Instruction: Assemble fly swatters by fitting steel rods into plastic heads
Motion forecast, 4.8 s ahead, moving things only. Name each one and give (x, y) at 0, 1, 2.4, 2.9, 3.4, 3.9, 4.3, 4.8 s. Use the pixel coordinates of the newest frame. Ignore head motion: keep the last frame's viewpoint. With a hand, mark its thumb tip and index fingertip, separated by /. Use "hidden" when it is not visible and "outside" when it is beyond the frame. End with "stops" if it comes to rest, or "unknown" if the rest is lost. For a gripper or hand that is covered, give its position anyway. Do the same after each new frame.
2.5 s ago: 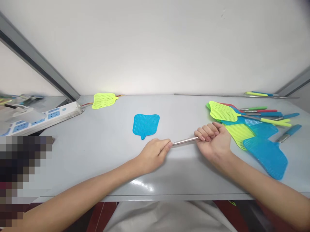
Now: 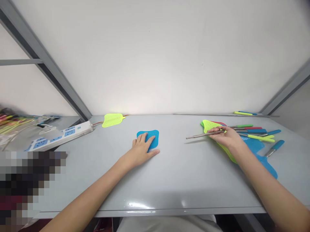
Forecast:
blue plastic swatter head: (148, 139) (153, 143) (136, 224) (136, 224) (136, 224) (157, 180) (161, 162) (160, 165)
steel rod: (206, 134) (196, 140) (194, 147) stops
left hand: (158, 150)/(155, 137) (159, 149)/(151, 138) (158, 145)/(157, 141) (150, 177)/(156, 146) (153, 173)/(158, 146) (157, 168)/(165, 151) (163, 172)/(164, 149) (163, 169)/(157, 153)
right hand: (219, 129)/(224, 128) (208, 131)/(212, 129) (202, 134)/(206, 133) stops

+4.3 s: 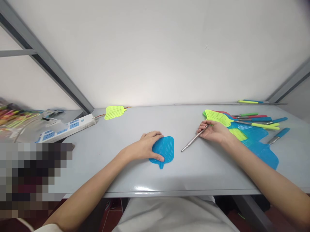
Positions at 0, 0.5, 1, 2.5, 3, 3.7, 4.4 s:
blue plastic swatter head: (163, 150) (161, 153) (165, 146) (165, 139) stops
steel rod: (196, 137) (196, 137) (197, 136) (199, 131) (199, 132) stops
left hand: (164, 159)/(165, 138) (165, 157)/(159, 142) (167, 144)/(161, 140) (164, 133)/(167, 131) stops
right hand: (204, 123)/(208, 122) (204, 123)/(208, 122) (205, 122)/(209, 122) (212, 120)/(218, 121) (210, 121)/(216, 122) stops

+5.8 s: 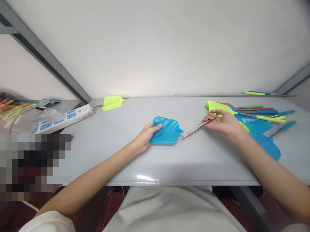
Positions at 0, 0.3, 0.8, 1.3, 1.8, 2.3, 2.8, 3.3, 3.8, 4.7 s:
steel rod: (200, 126) (199, 127) (201, 123) (204, 120) (202, 121) (202, 120) (202, 120) (204, 120) (204, 122) (203, 124)
left hand: (164, 124)/(168, 123) (164, 124)/(168, 123) (163, 124)/(168, 123) (161, 123)/(164, 121) (162, 122)/(164, 121) (160, 122)/(163, 121) (160, 122)/(164, 119) (166, 127)/(171, 122) (166, 128)/(170, 122) (168, 130)/(169, 125)
right hand: (213, 113)/(218, 114) (212, 114)/(216, 114) (215, 113)/(220, 114) (218, 111)/(225, 114) (216, 113)/(222, 115) (215, 114)/(223, 115) (215, 116)/(220, 118) (226, 113)/(230, 119) (222, 113)/(227, 120) (221, 114)/(225, 121)

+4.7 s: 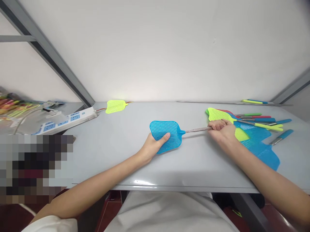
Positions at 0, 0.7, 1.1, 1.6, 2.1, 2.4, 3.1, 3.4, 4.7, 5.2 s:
blue plastic swatter head: (166, 136) (166, 135) (167, 135) (162, 130) (157, 124) (159, 128) (160, 134) (161, 135) (159, 152) (157, 167)
steel rod: (204, 130) (203, 130) (205, 126) (202, 119) (200, 123) (195, 138) (194, 140) (195, 141) (197, 157) (196, 157)
left hand: (170, 135)/(171, 129) (171, 135)/(171, 132) (170, 132)/(171, 127) (165, 127)/(167, 121) (159, 121)/(163, 118) (161, 126)/(164, 125) (165, 136)/(165, 130) (167, 138)/(166, 131) (180, 160)/(176, 151) (178, 162)/(170, 163)
right hand: (221, 121)/(225, 127) (219, 122)/(224, 129) (220, 117)/(227, 123) (217, 110)/(220, 112) (213, 119)/(216, 126) (202, 141)/(198, 145) (190, 140)/(196, 147) (191, 140)/(197, 148) (183, 157)/(185, 164) (185, 157)/(189, 164)

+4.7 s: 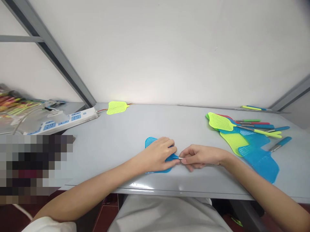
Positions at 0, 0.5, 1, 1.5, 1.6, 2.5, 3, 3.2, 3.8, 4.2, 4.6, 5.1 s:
blue plastic swatter head: (159, 155) (157, 170) (155, 171) (154, 165) (153, 162) (158, 143) (159, 145) (160, 146) (162, 145) (162, 144) (158, 141) (157, 144)
steel rod: (197, 161) (196, 162) (197, 163) (196, 161) (197, 160) (197, 149) (197, 153) (198, 154) (199, 155) (200, 155) (198, 152) (199, 157)
left hand: (180, 164)/(177, 155) (178, 166)/(170, 167) (179, 164)/(174, 170) (180, 161)/(176, 167) (180, 159)/(176, 162) (164, 131)/(168, 134) (167, 141)/(168, 140) (168, 143)/(169, 142) (170, 143)/(169, 143) (170, 142)/(169, 141) (166, 136)/(168, 135) (165, 138)/(169, 138)
right hand: (184, 161)/(185, 168) (185, 161)/(189, 169) (181, 162)/(186, 171) (181, 159)/(184, 170) (181, 157)/(184, 168) (186, 145)/(187, 154) (184, 149)/(187, 160) (184, 150)/(188, 161) (185, 150)/(190, 160) (185, 150)/(189, 159) (186, 144)/(182, 154) (184, 150)/(183, 159)

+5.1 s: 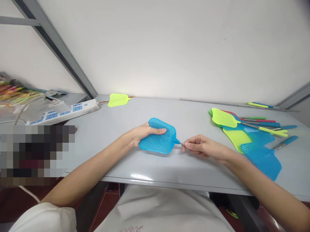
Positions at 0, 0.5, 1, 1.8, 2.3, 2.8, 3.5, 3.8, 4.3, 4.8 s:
steel rod: (201, 151) (201, 159) stops
right hand: (185, 144)/(183, 153) (185, 151)/(185, 159) (184, 152)/(185, 159) (185, 150)/(186, 158) (185, 149)/(186, 157) (184, 148)/(184, 157) (182, 148)/(185, 157) stops

